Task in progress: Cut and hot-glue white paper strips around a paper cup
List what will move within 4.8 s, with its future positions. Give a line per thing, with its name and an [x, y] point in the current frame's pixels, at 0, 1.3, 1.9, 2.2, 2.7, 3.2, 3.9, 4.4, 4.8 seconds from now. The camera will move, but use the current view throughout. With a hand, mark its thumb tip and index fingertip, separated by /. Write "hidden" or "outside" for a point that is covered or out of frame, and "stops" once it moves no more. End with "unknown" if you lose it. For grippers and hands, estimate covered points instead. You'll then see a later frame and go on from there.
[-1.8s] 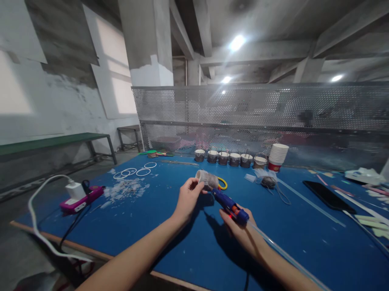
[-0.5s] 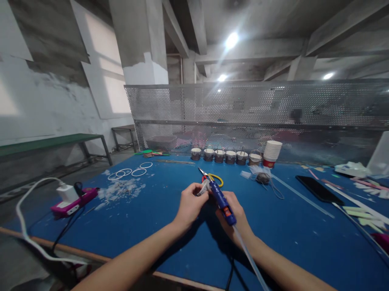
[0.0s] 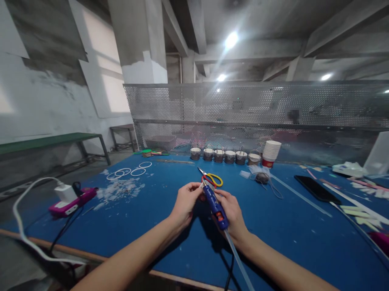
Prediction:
paper cup wrapped in white strips: [202, 192] [211, 190] [213, 187] [214, 189] [205, 179] [207, 178] [206, 183] stops
blue hot glue gun: [215, 206] [235, 193] [236, 192] [236, 190] [234, 192] [230, 194] [229, 195] stops
left hand: [208, 188]/[205, 188] [212, 194]/[203, 196] [200, 180]/[202, 183] [209, 187]/[210, 192] [201, 180]/[199, 179] [203, 183]/[204, 185] [202, 184]/[204, 190] [200, 183]/[203, 186] [201, 183]/[202, 187]
right hand: [214, 209]/[209, 195] [220, 192]/[218, 191] [225, 186]/[223, 187] [226, 185]/[224, 185] [225, 193]/[221, 211] [221, 195]/[220, 216] [219, 197]/[226, 220] [216, 201]/[230, 220] [216, 202]/[229, 217]

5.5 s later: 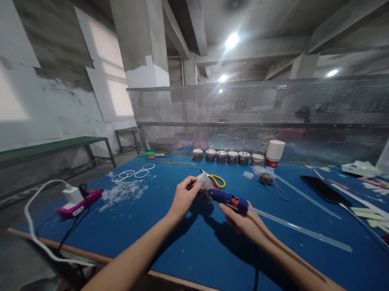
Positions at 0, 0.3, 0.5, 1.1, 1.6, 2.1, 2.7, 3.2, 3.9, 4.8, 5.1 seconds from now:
blue hot glue gun: [230, 200] [234, 197] [235, 197] [236, 194] [235, 195] [228, 199] [227, 201] [227, 201] [226, 202] [232, 199] [235, 197]
left hand: [202, 182]/[202, 186] [201, 182]/[201, 185] [203, 184]/[201, 186] [206, 192]/[206, 187] [204, 190]/[207, 183] [206, 187]/[207, 185] [207, 189]/[205, 187] [208, 189]/[206, 187] [207, 190]/[205, 187] [204, 182]/[201, 184] [204, 183]/[202, 185]
right hand: [217, 205]/[231, 219] [222, 199]/[232, 221] [223, 198]/[233, 221] [225, 196]/[232, 217] [224, 197]/[226, 214] [218, 202]/[224, 216] [218, 203]/[225, 213] [219, 203]/[225, 214] [218, 204]/[226, 215] [221, 201]/[227, 213] [223, 197]/[229, 213]

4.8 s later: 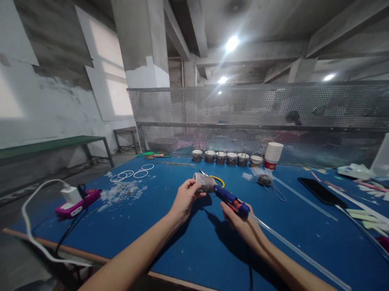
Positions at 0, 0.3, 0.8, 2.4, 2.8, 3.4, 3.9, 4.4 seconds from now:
paper cup wrapped in white strips: [205, 183] [205, 184] [204, 187] [213, 195] [209, 198] [206, 200] [207, 203] [210, 200]
blue hot glue gun: [232, 200] [234, 198] [236, 198] [245, 189] [243, 190] [235, 192] [228, 198] [231, 198]
left hand: [204, 183]/[201, 185] [204, 184]/[201, 186] [202, 194]/[200, 192] [210, 184]/[203, 198] [216, 211]/[207, 207] [181, 182]/[181, 180] [211, 198]/[211, 195] [207, 196]/[206, 192]
right hand: [220, 202]/[226, 214] [223, 198]/[228, 214] [224, 196]/[227, 213] [232, 190]/[226, 189] [231, 189]/[227, 191] [224, 193]/[223, 195] [218, 200]/[219, 200] [217, 200]/[221, 199]

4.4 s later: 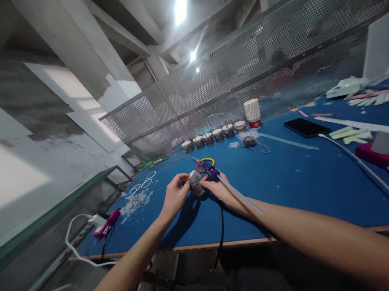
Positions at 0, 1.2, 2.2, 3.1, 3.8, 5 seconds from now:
paper cup wrapped in white strips: [197, 183] [186, 180] [189, 184] [197, 174] [197, 175] [199, 181]
blue hot glue gun: [213, 174] [216, 164] [211, 168] [222, 176] [218, 183] [218, 179]
left hand: [191, 182]/[190, 178] [176, 182]/[175, 180] [180, 191]/[185, 184] [190, 179]/[192, 179] [191, 181]/[194, 176] [191, 182]/[194, 176]
right hand: [201, 181]/[204, 178] [211, 170]/[214, 172] [207, 176]/[207, 175] [212, 183]/[219, 186] [210, 190]/[218, 194] [210, 185]/[219, 195]

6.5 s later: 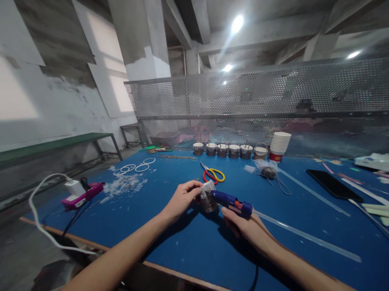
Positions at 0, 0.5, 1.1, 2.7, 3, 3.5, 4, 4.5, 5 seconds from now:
paper cup wrapped in white strips: [208, 196] [209, 196] [208, 194] [205, 191] [206, 190] [204, 191] [204, 191] [212, 188] [210, 190]
blue hot glue gun: [232, 203] [232, 206] [233, 207] [239, 201] [240, 199] [245, 189] [244, 190] stops
left hand: [205, 189]/[206, 192] [204, 190]/[206, 192] [206, 188]/[202, 193] [209, 194]/[202, 202] [208, 197]/[202, 200] [195, 195]/[194, 185] [186, 189]/[195, 187] [204, 184]/[204, 186] [203, 187]/[210, 182]
right hand: [220, 207]/[231, 225] [221, 209]/[231, 221] [221, 211]/[229, 221] [226, 203]/[233, 216] [227, 202]/[233, 214] [233, 191]/[235, 207] [233, 192]/[235, 207] [232, 192]/[234, 208] [230, 193]/[233, 209]

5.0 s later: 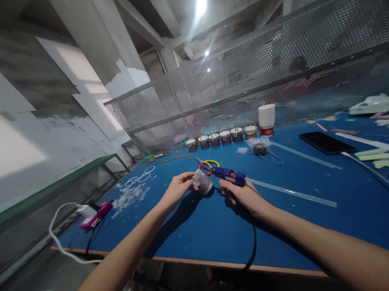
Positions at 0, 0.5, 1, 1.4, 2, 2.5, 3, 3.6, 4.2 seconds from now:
blue hot glue gun: [229, 176] [229, 177] [226, 181] [225, 183] [225, 183] stops
right hand: [219, 181]/[225, 194] [218, 182]/[224, 195] [215, 187]/[222, 198] [216, 190]/[224, 202] stops

